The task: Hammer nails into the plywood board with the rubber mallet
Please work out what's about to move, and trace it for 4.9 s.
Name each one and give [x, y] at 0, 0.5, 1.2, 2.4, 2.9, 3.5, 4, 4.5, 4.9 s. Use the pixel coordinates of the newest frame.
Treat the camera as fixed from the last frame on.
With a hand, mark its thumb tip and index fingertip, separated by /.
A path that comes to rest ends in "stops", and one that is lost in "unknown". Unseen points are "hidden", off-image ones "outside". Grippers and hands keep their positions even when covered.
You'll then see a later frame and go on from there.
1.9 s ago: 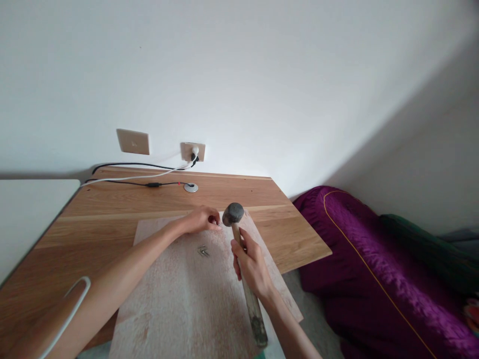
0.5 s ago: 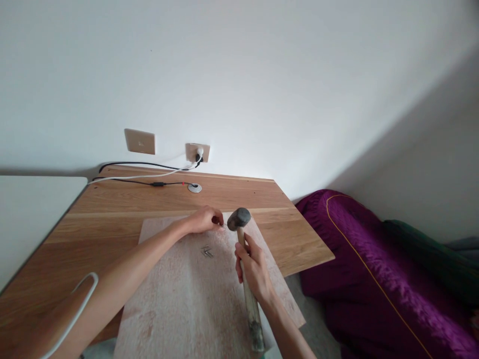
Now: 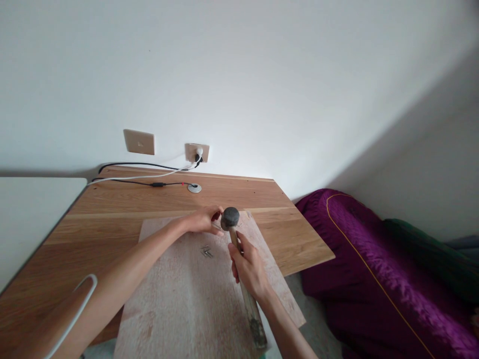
rubber mallet: [242, 269] [248, 277] [256, 278] stops
left hand: [223, 235]/[222, 222] [213, 237]/[215, 236] [202, 242]/[211, 243] [209, 226]/[212, 228] [207, 226]/[209, 228] [214, 230]/[211, 229] [215, 229]/[214, 231] [213, 230]/[209, 229] [211, 230]/[209, 230]
right hand: [228, 242]/[228, 244] [238, 250]/[239, 258] [251, 248]/[251, 258] [249, 248]/[249, 258] stops

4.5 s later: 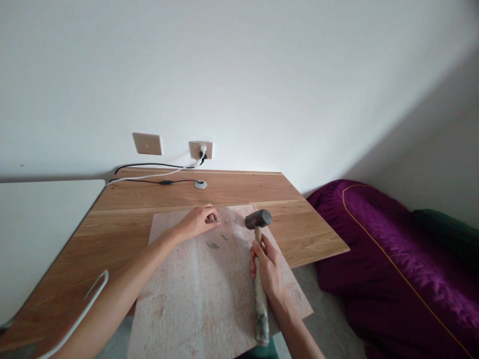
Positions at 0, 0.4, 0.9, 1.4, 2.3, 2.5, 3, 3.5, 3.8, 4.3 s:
rubber mallet: [260, 268] [263, 268] [260, 267] [259, 266] [238, 260] [240, 257] [236, 261] [240, 260] [237, 261] [244, 264]
left hand: [219, 223]/[215, 222] [217, 224]/[215, 223] [218, 223]/[216, 222] [215, 222]/[216, 224] [217, 224]/[216, 221] [216, 223]/[215, 225] [218, 228]/[217, 218] [217, 223]/[215, 224] [219, 230]/[220, 214] [221, 231]/[217, 217]
right hand: [252, 241]/[253, 249] [252, 240]/[253, 246] [250, 241]/[252, 247] [250, 241]/[252, 248] [220, 233]/[224, 236] [223, 231]/[228, 235] [220, 235]/[222, 239] [224, 233]/[227, 237] [221, 235]/[223, 238] [232, 236]/[235, 244]

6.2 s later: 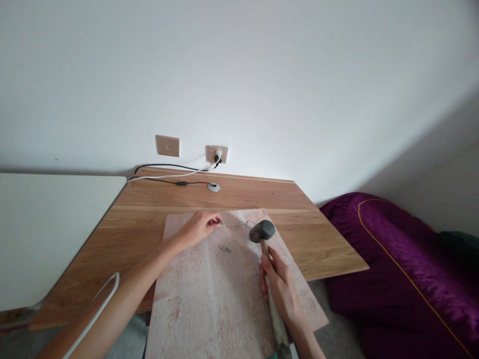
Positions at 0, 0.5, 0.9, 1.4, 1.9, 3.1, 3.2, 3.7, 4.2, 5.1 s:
rubber mallet: [271, 283] [270, 282] [270, 283] [269, 283] [262, 276] [245, 268] [245, 266] [244, 269] [256, 281] [258, 281]
left hand: [220, 225]/[222, 226] [218, 224]/[223, 226] [219, 224]/[223, 227] [218, 225]/[225, 227] [217, 226]/[225, 219] [217, 226]/[226, 216] [216, 226]/[226, 215] [216, 226]/[226, 214] [224, 236]/[234, 233] [224, 252]/[227, 254]
right hand: [259, 254]/[260, 262] [260, 253]/[259, 259] [259, 253]/[259, 261] [260, 253]/[258, 259] [248, 246]/[247, 252] [229, 240]/[227, 238] [231, 238]/[229, 238] [229, 241]/[229, 245] [245, 254]/[243, 257] [247, 253]/[247, 263]

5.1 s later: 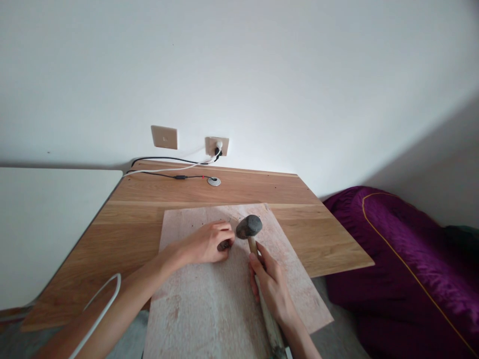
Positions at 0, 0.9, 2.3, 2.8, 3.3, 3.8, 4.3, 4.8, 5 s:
small metal nail: hidden hidden hidden [223, 236] [223, 237] [223, 236] [220, 232] [213, 211] [210, 213]
left hand: [224, 248]/[228, 251] [216, 250]/[219, 249] [214, 237]/[217, 237] [216, 237]/[221, 240] [218, 237]/[220, 239] [218, 238]/[221, 240] [216, 233]/[219, 234] [211, 212]/[215, 211] [210, 214]/[210, 214]

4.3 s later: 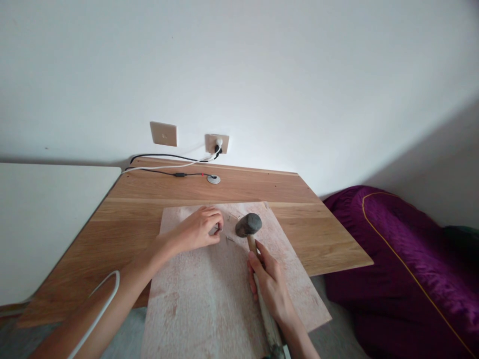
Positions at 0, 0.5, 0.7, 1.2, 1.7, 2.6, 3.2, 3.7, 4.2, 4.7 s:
rubber mallet: [259, 276] [259, 276] [260, 277] [259, 277] [259, 277] [258, 277] [258, 277] [258, 278] [235, 265] [240, 265]
small metal nail: [219, 230] [212, 209] [209, 211] [210, 218] [210, 219] [211, 220] [211, 220] [211, 221] [207, 221] [210, 218]
left hand: [215, 231]/[218, 233] [210, 210]/[215, 210] [209, 212]/[209, 212] [210, 220]/[208, 220] [208, 221]/[209, 223] [210, 223]/[215, 215] [211, 220]/[209, 224] [211, 221]/[210, 223] [213, 228]/[213, 213] [209, 219]/[210, 223]
right hand: [247, 250]/[246, 258] [247, 251]/[244, 254] [247, 251]/[244, 253] [247, 251]/[246, 258] [246, 250]/[247, 259] [246, 251]/[246, 259] [246, 250]/[246, 260] [245, 251]/[248, 262] [215, 237]/[216, 238] [223, 235]/[225, 240]

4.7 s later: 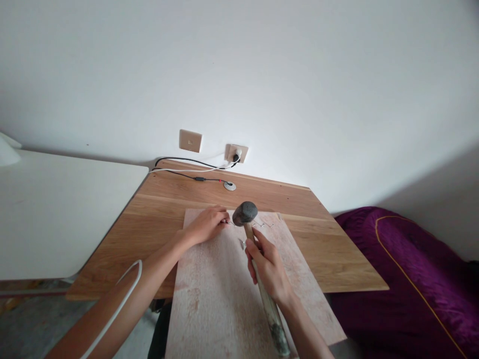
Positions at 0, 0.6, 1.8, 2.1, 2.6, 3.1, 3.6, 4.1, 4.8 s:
rubber mallet: [260, 268] [261, 268] [276, 280] stops
small metal nail: hidden hidden hidden [243, 245] [244, 246] [244, 248] [226, 238] [221, 231] [215, 223]
left hand: [226, 222]/[228, 226] [228, 225]/[227, 225] [229, 224]/[229, 226] [240, 241]/[243, 240] [245, 243]/[244, 250] [238, 248]/[240, 251] [220, 237]/[226, 239] [212, 232]/[221, 236] [210, 221]/[213, 222]
right hand: [245, 238]/[245, 243] [245, 240]/[241, 238] [265, 254]/[262, 260] [266, 253]/[262, 259] [267, 254]/[263, 260] stops

